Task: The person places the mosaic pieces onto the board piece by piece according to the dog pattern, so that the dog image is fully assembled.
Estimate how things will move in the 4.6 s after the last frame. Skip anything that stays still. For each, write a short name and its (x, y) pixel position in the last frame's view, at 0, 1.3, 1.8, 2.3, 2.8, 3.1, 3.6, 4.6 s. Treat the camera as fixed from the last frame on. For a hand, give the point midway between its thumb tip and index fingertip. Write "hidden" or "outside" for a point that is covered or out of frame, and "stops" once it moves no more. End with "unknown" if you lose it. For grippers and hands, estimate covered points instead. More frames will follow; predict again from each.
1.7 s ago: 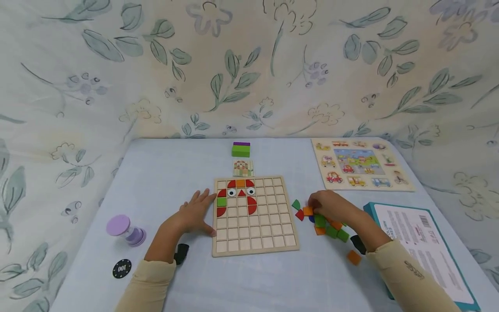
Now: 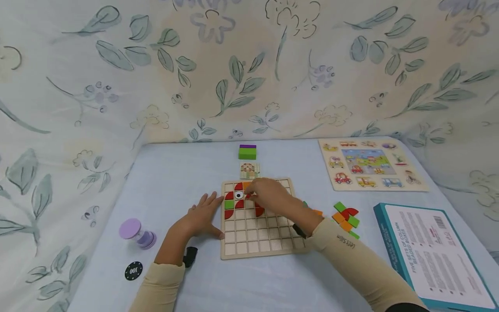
red quarter-circle tile: hidden (272, 212) (241, 213) stops
orange square tile: (318, 213) (318, 213) (318, 213) (318, 213) (319, 210) (320, 212) (258, 210) (250, 212)
right hand: (252, 197) (273, 217) (243, 216) (244, 212) (319, 214) (321, 216) (260, 216) (337, 210)

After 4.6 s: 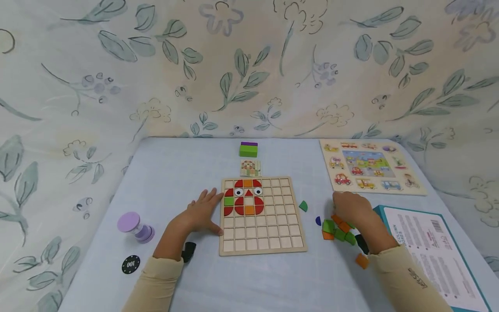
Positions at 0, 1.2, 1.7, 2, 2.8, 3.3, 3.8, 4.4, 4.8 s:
green square tile: (328, 225) (328, 225) (322, 221) (308, 213) (247, 229) stops
green square tile: hidden hidden hidden hidden (330, 222) (330, 222) (329, 222) (273, 233) (249, 241)
right hand: (336, 210) (260, 217) (323, 227) (304, 218) (248, 235) (271, 224) (330, 227) (275, 237) (252, 248)

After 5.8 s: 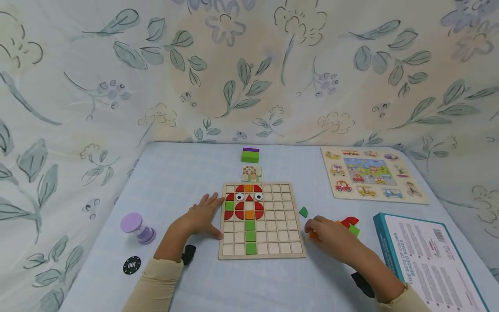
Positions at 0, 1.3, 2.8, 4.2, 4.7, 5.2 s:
orange square tile: (313, 234) (261, 226) stops
orange square tile: (340, 227) (340, 227) (289, 225) (262, 237) stops
right hand: (308, 239) (274, 225) (286, 231) (314, 229) (342, 239) (346, 243)

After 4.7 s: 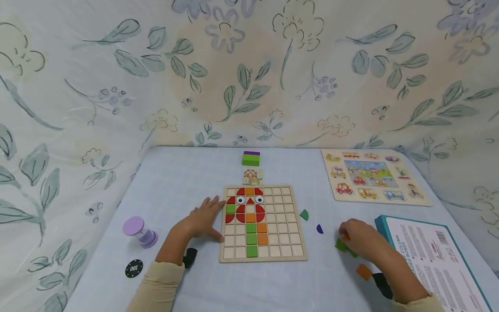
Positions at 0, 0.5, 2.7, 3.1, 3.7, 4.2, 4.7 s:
orange square tile: hidden (348, 239) (272, 227) stops
orange square tile: (364, 271) (364, 271) hidden (290, 240) (273, 240) stops

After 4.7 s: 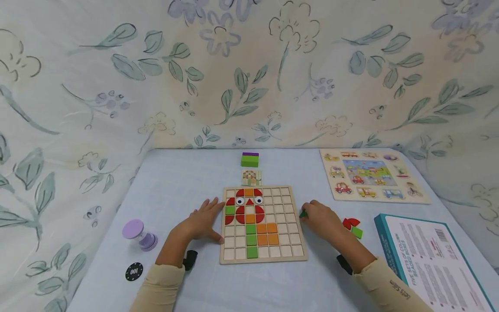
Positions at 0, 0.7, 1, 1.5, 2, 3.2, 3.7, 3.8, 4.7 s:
dark green quarter-circle tile: (303, 214) (280, 226) stops
green square tile: hidden hidden hidden hidden (339, 244) (284, 240) stops
green square tile: (355, 248) (355, 248) (355, 248) (355, 248) (355, 248) (355, 248) (352, 248) (352, 248) (287, 250)
right hand: (304, 216) (283, 227) (282, 229) (289, 232) (339, 237) (286, 245) (335, 244) (347, 252) (287, 256)

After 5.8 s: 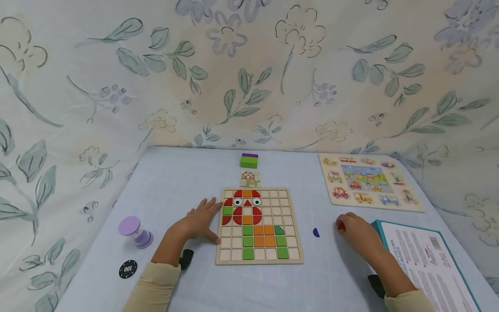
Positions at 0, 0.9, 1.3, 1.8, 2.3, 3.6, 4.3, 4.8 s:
green square tile: (352, 236) (352, 236) (352, 236) (352, 236) hidden (276, 210) (265, 209) (265, 209)
red quarter-circle tile: (341, 225) (265, 201) stops
right hand: (340, 230) (264, 200) (265, 199) (266, 200) (327, 225) (277, 214) (287, 210) (346, 226)

